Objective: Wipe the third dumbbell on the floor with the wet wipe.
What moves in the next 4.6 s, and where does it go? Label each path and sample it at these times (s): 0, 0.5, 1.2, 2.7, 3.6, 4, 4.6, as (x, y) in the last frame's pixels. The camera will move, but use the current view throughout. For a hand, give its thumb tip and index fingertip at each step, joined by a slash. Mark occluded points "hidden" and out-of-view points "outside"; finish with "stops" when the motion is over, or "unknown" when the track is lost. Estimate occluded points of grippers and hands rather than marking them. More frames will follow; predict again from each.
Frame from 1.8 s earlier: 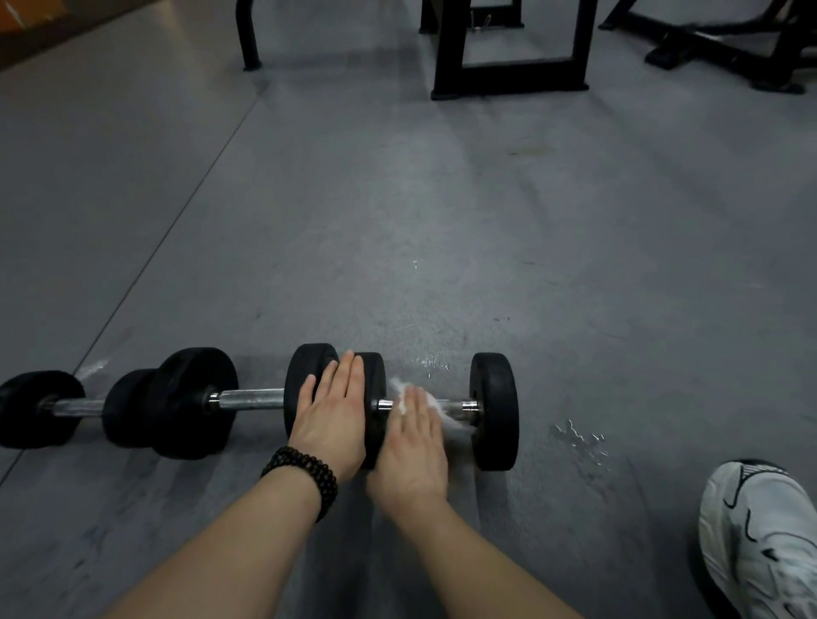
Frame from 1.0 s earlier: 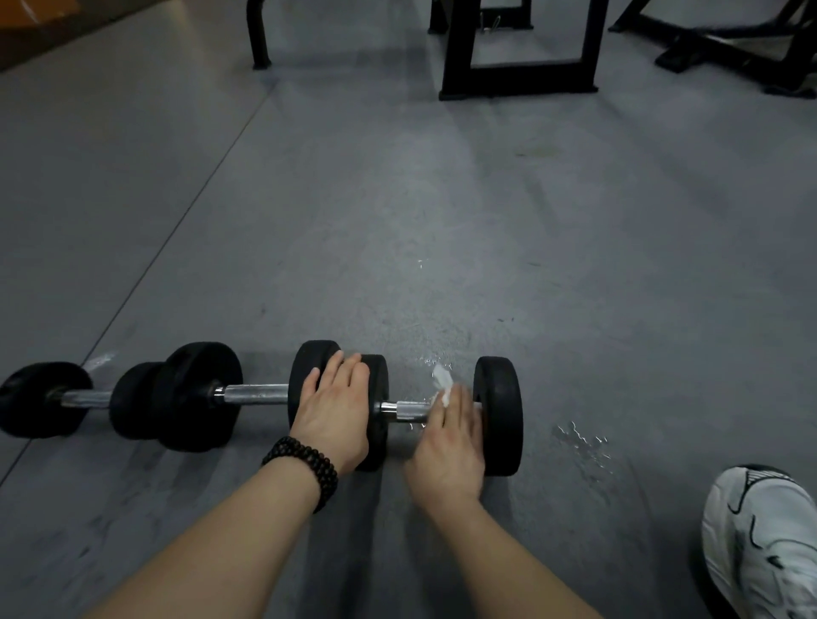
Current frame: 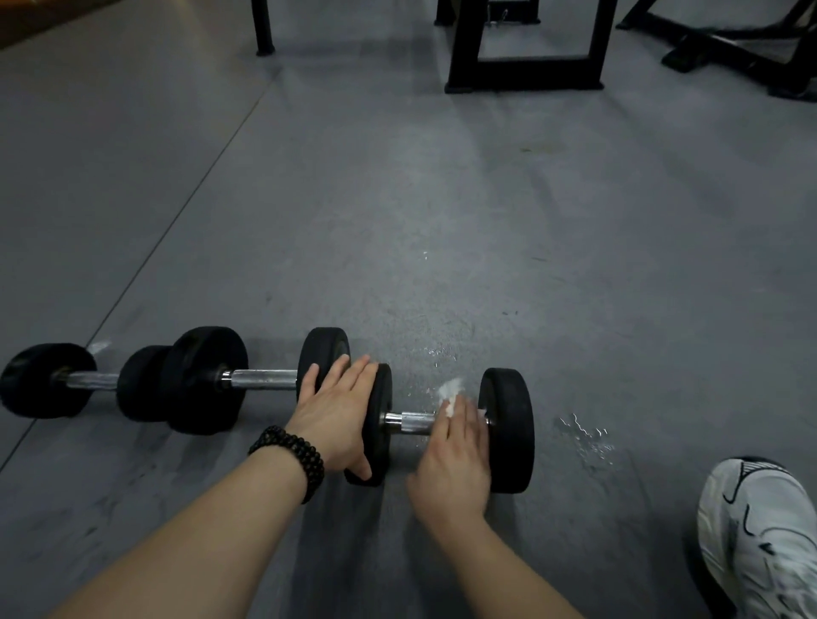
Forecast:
white wet wipe: (451, 396) (422, 411) (419, 412) (440, 467) (459, 469) (444, 468) (459, 517)
black dumbbell with chrome handle: (435, 424) (437, 431) (436, 433) (440, 500) (441, 499) (438, 494) (447, 537)
left hand: (370, 472)/(370, 354) (372, 476)/(371, 367) (367, 482)/(372, 360) (364, 546)/(373, 433) (359, 540)/(379, 405) (361, 541)/(370, 408) (354, 574)/(359, 468)
right hand: (419, 467)/(451, 400) (406, 474)/(416, 401) (402, 492)/(432, 424) (397, 542)/(441, 465) (421, 543)/(457, 463) (401, 573)/(440, 484) (436, 588)/(458, 505)

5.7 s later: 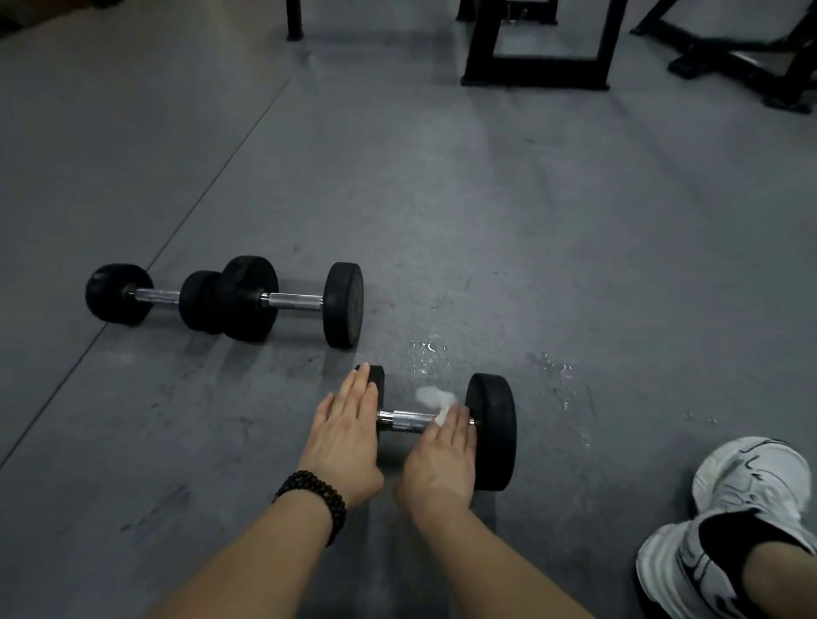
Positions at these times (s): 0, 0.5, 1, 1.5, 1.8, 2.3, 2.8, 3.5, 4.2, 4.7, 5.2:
white wet wipe: (438, 403) (419, 414) (434, 426) (412, 447) (433, 443) (401, 448) (420, 457) (400, 455) (433, 491) stops
black dumbbell with chrome handle: (426, 422) (424, 439) (424, 454) (423, 465) (425, 468) (422, 474) (422, 475) (422, 477) (420, 498) (422, 496) (423, 505)
left hand: (372, 456)/(370, 372) (368, 469)/(369, 381) (363, 476)/(374, 387) (361, 486)/(373, 404) (363, 501)/(370, 402) (360, 496)/(370, 410) (370, 515)/(371, 409) (367, 511)/(367, 409) (360, 538)/(365, 436) (361, 539)/(364, 435) (357, 548)/(360, 438)
right hand: (409, 449)/(447, 404) (380, 480)/(405, 416) (409, 487)/(431, 427) (390, 521)/(405, 448) (401, 517)/(427, 454) (390, 521)/(407, 444) (391, 526)/(399, 448) (394, 524)/(399, 449) (421, 545)/(438, 509) (385, 549)/(406, 463) (399, 544)/(418, 467)

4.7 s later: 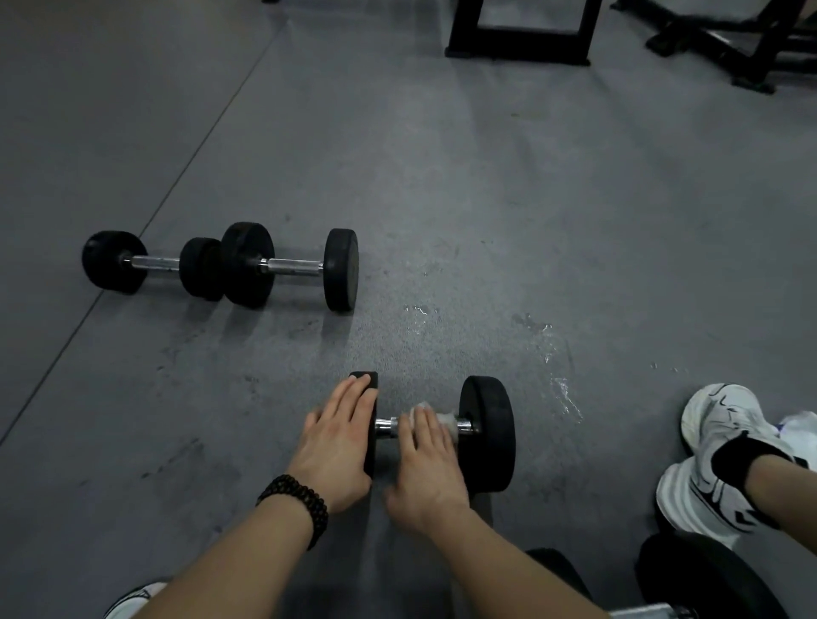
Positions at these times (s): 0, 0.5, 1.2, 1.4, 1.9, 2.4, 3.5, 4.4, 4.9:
white wet wipe: (431, 420) (430, 424) (417, 416) (422, 450) (415, 448) (404, 452) (424, 483) (421, 522) (421, 512)
black dumbbell with chrome handle: (424, 428) (425, 435) (423, 443) (424, 448) (422, 474) (422, 479) (423, 498) (423, 529) (423, 530)
left hand: (372, 466)/(371, 377) (368, 474)/(368, 379) (370, 486)/(368, 395) (382, 493)/(370, 402) (374, 519)/(365, 411) (373, 515)/(367, 419) (383, 550)/(365, 420) (376, 594)/(349, 448) (378, 594)/(351, 448)
right hand: (392, 475)/(408, 403) (404, 470)/(420, 405) (387, 488)/(414, 420) (417, 476)/(448, 420) (402, 507)/(426, 444) (384, 524)/(406, 450) (421, 524)/(446, 462) (404, 587)/(443, 507) (417, 549)/(445, 485)

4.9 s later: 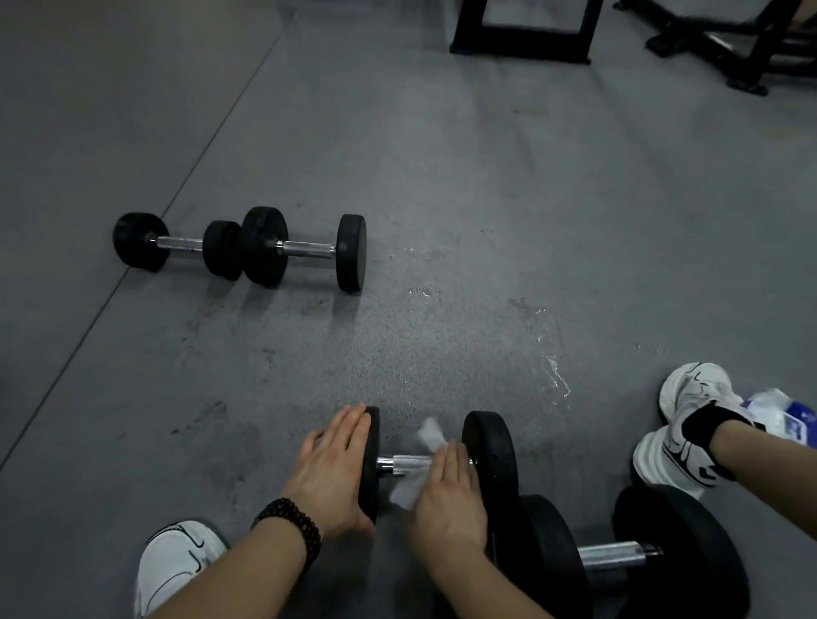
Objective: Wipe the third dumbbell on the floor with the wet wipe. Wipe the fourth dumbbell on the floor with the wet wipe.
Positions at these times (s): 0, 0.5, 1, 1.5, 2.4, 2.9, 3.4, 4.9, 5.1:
white wet wipe: (424, 459) (418, 455) (412, 512) (415, 514) (414, 471) (392, 409) (311, 244) (298, 242) (281, 225)
black dumbbell with chrome handle: (426, 465) (426, 486) (428, 500) (428, 501) (426, 510) (423, 529) hidden hidden hidden
left hand: (386, 522)/(364, 402) (376, 527)/(375, 417) (372, 546)/(369, 413) (369, 549)/(366, 415) (372, 560)/(365, 422) (340, 466)/(320, 357) (226, 288)/(199, 203) (263, 268)/(261, 192) (263, 266)/(261, 193)
right hand: (419, 490)/(444, 438) (400, 523)/(420, 455) (417, 537)/(436, 464) (427, 526)/(446, 464) (405, 559)/(415, 477) (387, 467)/(399, 374) (314, 273)/(316, 202) (296, 262)/(309, 227) (270, 270)/(277, 229)

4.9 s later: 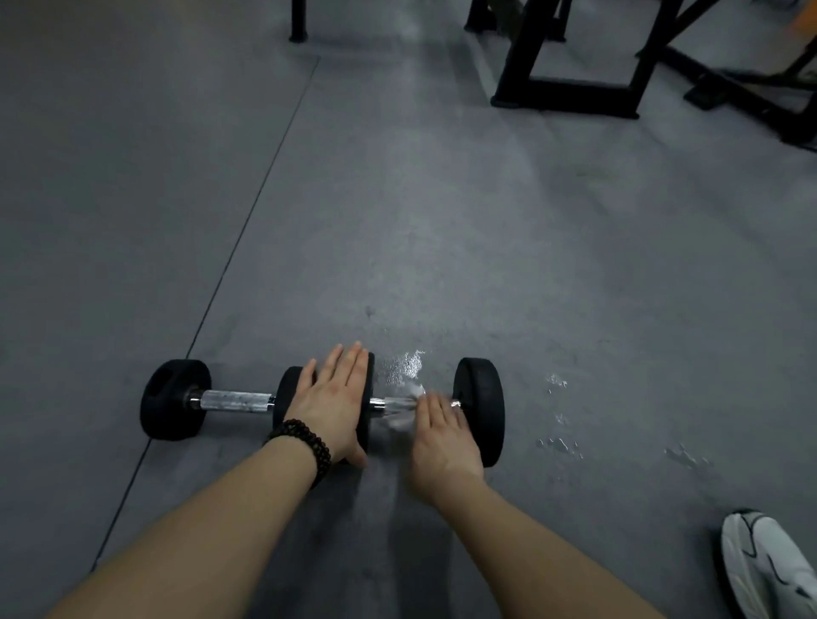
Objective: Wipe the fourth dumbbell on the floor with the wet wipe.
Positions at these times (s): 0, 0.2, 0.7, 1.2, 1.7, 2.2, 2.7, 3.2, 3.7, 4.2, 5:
white wet wipe: (411, 411) (387, 387) (395, 424) (409, 397) (394, 394) (404, 443) (408, 433) (422, 429) (422, 447) (401, 457) (414, 496)
black dumbbell with chrome handle: (415, 405) (415, 408) (413, 407) (415, 410) (414, 410) (415, 432) (415, 446) (415, 450) (415, 453) (415, 478) (417, 480)
left hand: (370, 461)/(360, 344) (366, 455)/(358, 344) (369, 458)/(359, 345) (369, 458)/(359, 347) (369, 459)/(358, 350) (363, 475)/(357, 382) (363, 509)/(356, 402) (374, 495)/(361, 387) (366, 499)/(364, 401) (358, 540)/(362, 414) (361, 541)/(360, 407)
right hand: (413, 445)/(424, 386) (378, 461)/(382, 393) (397, 441)/(415, 383) (402, 443)/(418, 389) (381, 457)/(400, 394) (407, 469)/(426, 404) (403, 482)/(413, 421) (391, 501)/(411, 428) (424, 473)/(437, 427) (388, 541)/(407, 458) (404, 516)/(433, 453)

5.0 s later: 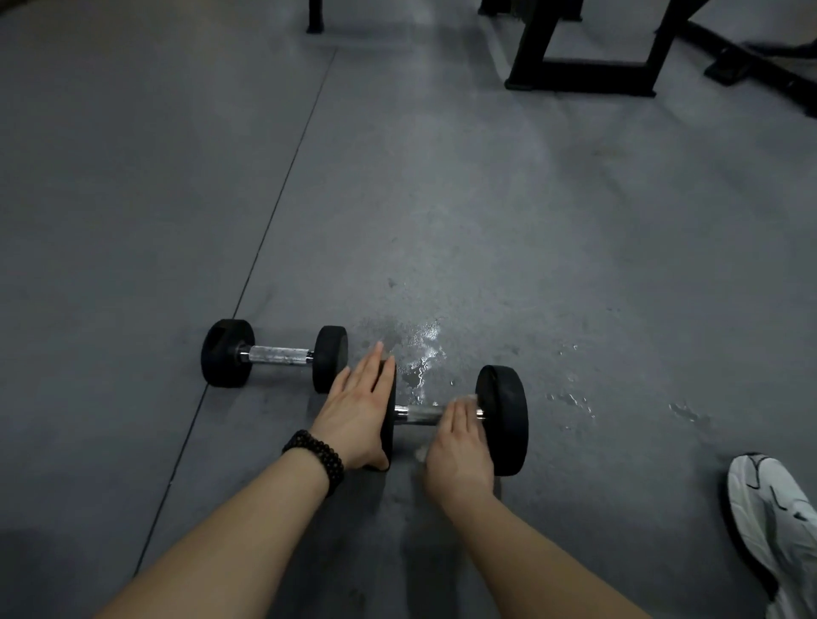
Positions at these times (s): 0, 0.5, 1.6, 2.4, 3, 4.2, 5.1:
white wet wipe: (437, 428) (426, 403) (432, 456) (436, 448) (436, 487) (455, 472) (447, 497)
black dumbbell with chrome handle: (439, 415) (442, 413) (445, 443) (447, 464) (450, 490) (447, 490) (448, 528)
left hand: (393, 460)/(390, 348) (391, 455)/(388, 350) (393, 483)/(391, 382) (393, 508)/(394, 410) (368, 523)/(377, 431) (363, 544)/(373, 442) (382, 569)/(382, 486)
right hand: (428, 444)/(454, 393) (424, 440)/(437, 388) (438, 467)/(455, 417) (433, 493)/(444, 438) (438, 526)/(455, 462) (442, 516)/(459, 459) (452, 529)/(451, 496)

